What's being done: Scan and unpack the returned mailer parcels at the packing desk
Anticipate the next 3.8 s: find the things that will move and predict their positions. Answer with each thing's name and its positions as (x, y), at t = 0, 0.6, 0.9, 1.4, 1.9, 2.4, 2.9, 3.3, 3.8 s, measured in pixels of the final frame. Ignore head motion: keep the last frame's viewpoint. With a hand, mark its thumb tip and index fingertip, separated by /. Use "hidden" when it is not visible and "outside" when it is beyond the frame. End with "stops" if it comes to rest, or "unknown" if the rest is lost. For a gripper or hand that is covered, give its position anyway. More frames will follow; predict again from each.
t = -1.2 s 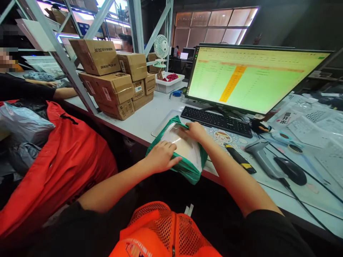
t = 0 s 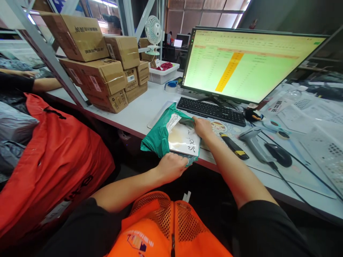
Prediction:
green plastic mailer bag: (167, 136) (160, 134) (162, 132) (158, 132) (157, 131) (158, 133) (159, 136) (158, 134) (166, 133)
flat beige product packet: (181, 138) (172, 134) (175, 132) (170, 133) (171, 132) (171, 132) (171, 132) (171, 130) (179, 130)
left hand: (188, 164)/(182, 165) (176, 155)/(181, 147) (179, 157)/(186, 146) (177, 151)/(182, 141) (177, 149)/(182, 142) (182, 153)/(182, 145) (189, 149)/(184, 145) (187, 147)/(182, 140) (181, 137)/(179, 135)
right hand: (194, 122)/(193, 121) (185, 122)/(186, 126) (188, 123)/(188, 126) (182, 131)/(184, 127) (188, 129)/(186, 129) (187, 128)/(186, 129) (188, 130)/(185, 129) (189, 131)/(185, 130) (191, 129)/(185, 126)

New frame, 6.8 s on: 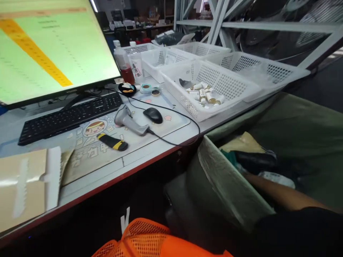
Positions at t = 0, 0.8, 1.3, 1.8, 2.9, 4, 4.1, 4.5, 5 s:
flat beige product packet: hidden (22, 172) (28, 176) (53, 163) (52, 163) (57, 163) (57, 163) (60, 162) (56, 164)
gray handheld barcode scanner: (130, 121) (130, 121) (132, 117) outside (137, 114) (146, 118) stops

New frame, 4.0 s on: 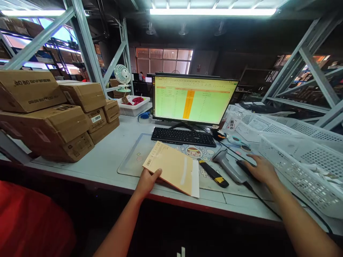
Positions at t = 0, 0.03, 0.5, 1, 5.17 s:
flat beige product packet: (173, 168) (173, 168) (173, 168) (173, 169) (122, 163)
left hand: (163, 167)/(160, 163) (163, 167)/(160, 163) (161, 168)/(159, 162) (163, 168)/(159, 163) (166, 184)/(154, 154)
right hand: (241, 159)/(242, 155) (242, 161)/(243, 157) (242, 167)/(241, 161) (242, 167)/(241, 160) (203, 175)/(200, 163)

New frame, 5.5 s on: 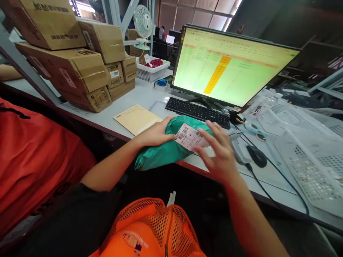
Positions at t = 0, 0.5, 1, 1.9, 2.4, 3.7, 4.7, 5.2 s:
green plastic mailer bag: (171, 144) (163, 147) (163, 147) (175, 147) (175, 150) (173, 149) hidden hidden
flat beige product packet: (137, 119) (137, 119) (137, 119) (137, 119) (137, 119) (137, 119) (141, 124) (180, 154)
gray handheld barcode scanner: (239, 150) (239, 150) (239, 150) (244, 136) (230, 143) hidden (241, 150) (239, 146)
left hand: (176, 136)/(177, 116) (176, 134)/(178, 126) (176, 135)/(174, 128) (176, 131)/(174, 126) (175, 133)/(174, 128) (173, 135)/(171, 130) (147, 141)/(147, 127) (179, 172)/(188, 158)
right hand: (199, 146)/(199, 130) (178, 150)/(186, 130) (180, 150)/(189, 130) (236, 145)/(235, 148) (226, 151)/(223, 151) (210, 123)/(214, 120) unknown

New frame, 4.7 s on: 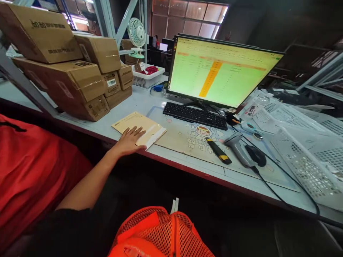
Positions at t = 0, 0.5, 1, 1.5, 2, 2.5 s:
flat beige product packet: (139, 130) (180, 159) (192, 158) (182, 152) (167, 146) (167, 146)
gray handheld barcode scanner: (240, 150) (237, 146) (235, 138) (232, 130) hidden hidden
left hand: (146, 147)/(145, 132) (181, 177)/(188, 161) (199, 174)/(200, 158) (185, 170)/(189, 153) (171, 163)/(176, 148) (171, 163)/(176, 148)

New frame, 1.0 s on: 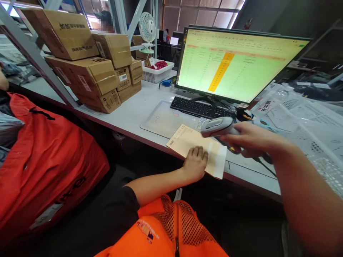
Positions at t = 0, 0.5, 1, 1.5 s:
flat beige product packet: (197, 150) (187, 144) (172, 138) (173, 139)
gray handheld barcode scanner: (243, 133) (241, 124) hidden hidden
left hand: (204, 167)/(206, 152) (189, 161)/(195, 146) (176, 154)/(182, 141) (177, 155)/(182, 141)

